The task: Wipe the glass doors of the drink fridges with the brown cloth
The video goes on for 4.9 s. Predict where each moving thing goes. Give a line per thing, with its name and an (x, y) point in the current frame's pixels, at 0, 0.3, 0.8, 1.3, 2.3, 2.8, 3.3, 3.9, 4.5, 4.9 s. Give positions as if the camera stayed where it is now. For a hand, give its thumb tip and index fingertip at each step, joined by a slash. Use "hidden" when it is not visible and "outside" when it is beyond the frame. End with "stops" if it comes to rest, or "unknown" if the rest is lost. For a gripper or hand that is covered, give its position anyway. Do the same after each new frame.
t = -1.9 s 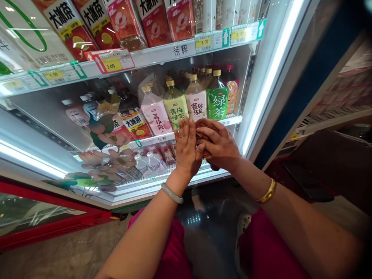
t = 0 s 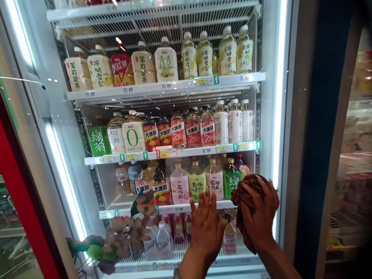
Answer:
brown cloth: (251, 208) (234, 174) (240, 136) (248, 120) (219, 139) (207, 123) (216, 99) (221, 126) (210, 120) (238, 131)
left hand: (220, 216)/(213, 194) (224, 194)/(214, 170) (220, 148)/(214, 125) (209, 135)/(207, 108) (193, 128)/(188, 102) unknown
right hand: (243, 196)/(242, 184) (222, 172)/(218, 163) (226, 132)/(225, 122) (238, 110)/(237, 101) (207, 140)/(204, 134) (195, 120)/(192, 112) (200, 93)/(200, 86) (213, 144)/(204, 135) (199, 131)/(195, 124) (223, 138)/(223, 129)

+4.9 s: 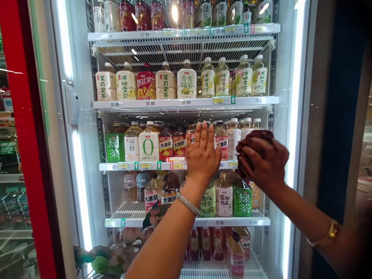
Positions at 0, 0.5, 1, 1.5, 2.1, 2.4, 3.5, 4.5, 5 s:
brown cloth: (257, 152) (267, 130) (257, 128) (235, 135) (229, 133) (219, 160) (188, 147) (160, 147) (139, 149)
left hand: (217, 146)/(213, 126) (214, 146)/(213, 126) (214, 147)/(212, 125) (214, 147)/(213, 124) (212, 147)/(212, 126) (188, 147)/(182, 124) (161, 151)/(157, 131) (122, 154)/(119, 135) (114, 156)/(110, 137)
right hand: (240, 157)/(242, 148) (246, 138)/(252, 126) (243, 137)/(244, 128) (224, 143)/(221, 136) (220, 142)/(216, 134) (214, 164)/(211, 154) (179, 156)/(173, 145) (154, 156)/(145, 150) (132, 159)/(123, 152)

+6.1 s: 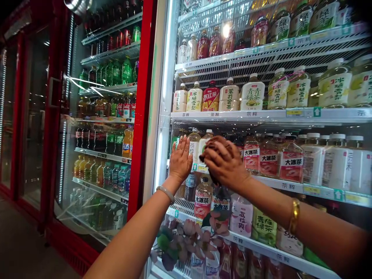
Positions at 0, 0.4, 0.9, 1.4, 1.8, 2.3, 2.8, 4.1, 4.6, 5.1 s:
brown cloth: (217, 157) (225, 144) (267, 151) (289, 155) (292, 156) (326, 158) (363, 158) (354, 176) outside outside
left hand: (190, 154)/(189, 139) (190, 154)/(189, 139) (215, 157)/(213, 140) (254, 168)/(254, 148) (257, 172)/(258, 151) (263, 171)/(261, 148) (320, 170)/(315, 144) (306, 171)/(307, 148) (309, 184)/(306, 159) (307, 213)/(307, 190)
right hand: (211, 165)/(204, 158) (216, 155)/(210, 147) (252, 161)/(246, 152) (269, 163)/(267, 154) (278, 166)/(272, 159) (300, 168)/(299, 159) (336, 168)/(334, 157) (320, 182)/(321, 171) (337, 186)/(349, 175) (337, 220)/(349, 212)

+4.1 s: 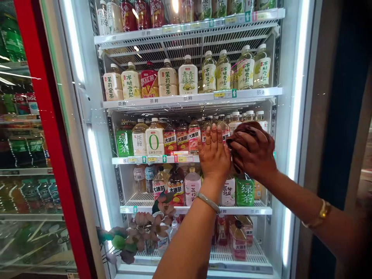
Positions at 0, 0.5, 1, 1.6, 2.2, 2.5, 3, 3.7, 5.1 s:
brown cloth: (248, 144) (259, 149) (261, 176) (251, 190) (243, 190) (250, 196) (237, 190) (213, 196) (216, 189)
left hand: (223, 146)/(218, 128) (226, 156)/(220, 137) (227, 178)/(223, 161) (227, 185)/(225, 170) (223, 195)/(223, 178) (211, 193)/(209, 176) (203, 193)/(200, 176) (196, 199)/(194, 181) (179, 200)/(174, 184)
right hand: (232, 153)/(231, 144) (242, 153)/(246, 144) (243, 177)/(247, 170) (235, 192)/(236, 186) (230, 194)/(228, 190) (236, 195)/(236, 188) (222, 193)/(224, 189) (199, 201)/(199, 196) (202, 195)/(204, 190)

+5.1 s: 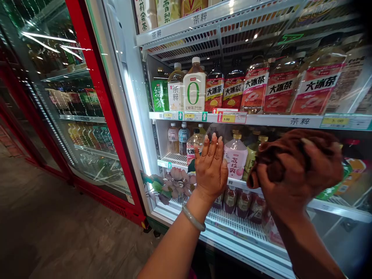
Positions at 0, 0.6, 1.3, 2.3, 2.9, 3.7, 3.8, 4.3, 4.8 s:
brown cloth: (294, 159) (305, 155) (253, 159) (294, 159) (314, 159) (268, 167) (262, 167) (261, 167) (286, 165)
left hand: (223, 162)/(221, 140) (221, 160)/(219, 141) (220, 161)/(219, 142) (220, 161)/(220, 142) (221, 162)/(219, 142) (220, 162)/(219, 142) (220, 161)/(218, 142) (227, 165)/(223, 144) (251, 171)/(253, 148)
right hand: (257, 164)/(270, 155) (266, 161)/(282, 150) (231, 169)/(234, 161) (259, 166)/(269, 157) (277, 164)/(288, 151) unknown

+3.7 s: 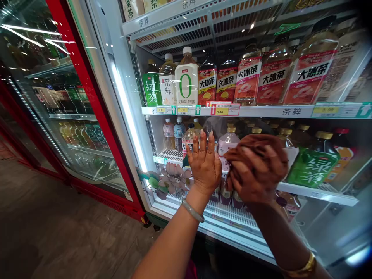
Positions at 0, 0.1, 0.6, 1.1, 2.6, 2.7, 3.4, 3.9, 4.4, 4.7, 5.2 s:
brown cloth: (259, 157) (254, 159) (252, 158) (276, 155) outside outside (343, 162) outside (362, 166) (356, 166) (363, 165)
left hand: (214, 155)/(211, 135) (213, 155)/(211, 135) (220, 158)/(215, 137) (243, 163)/(244, 139) (273, 169)/(282, 144) (272, 169)/(283, 145) (273, 167)/(276, 143) (274, 168)/(275, 142) (274, 169)/(282, 144) (278, 173)/(287, 148) (285, 181)/(293, 157)

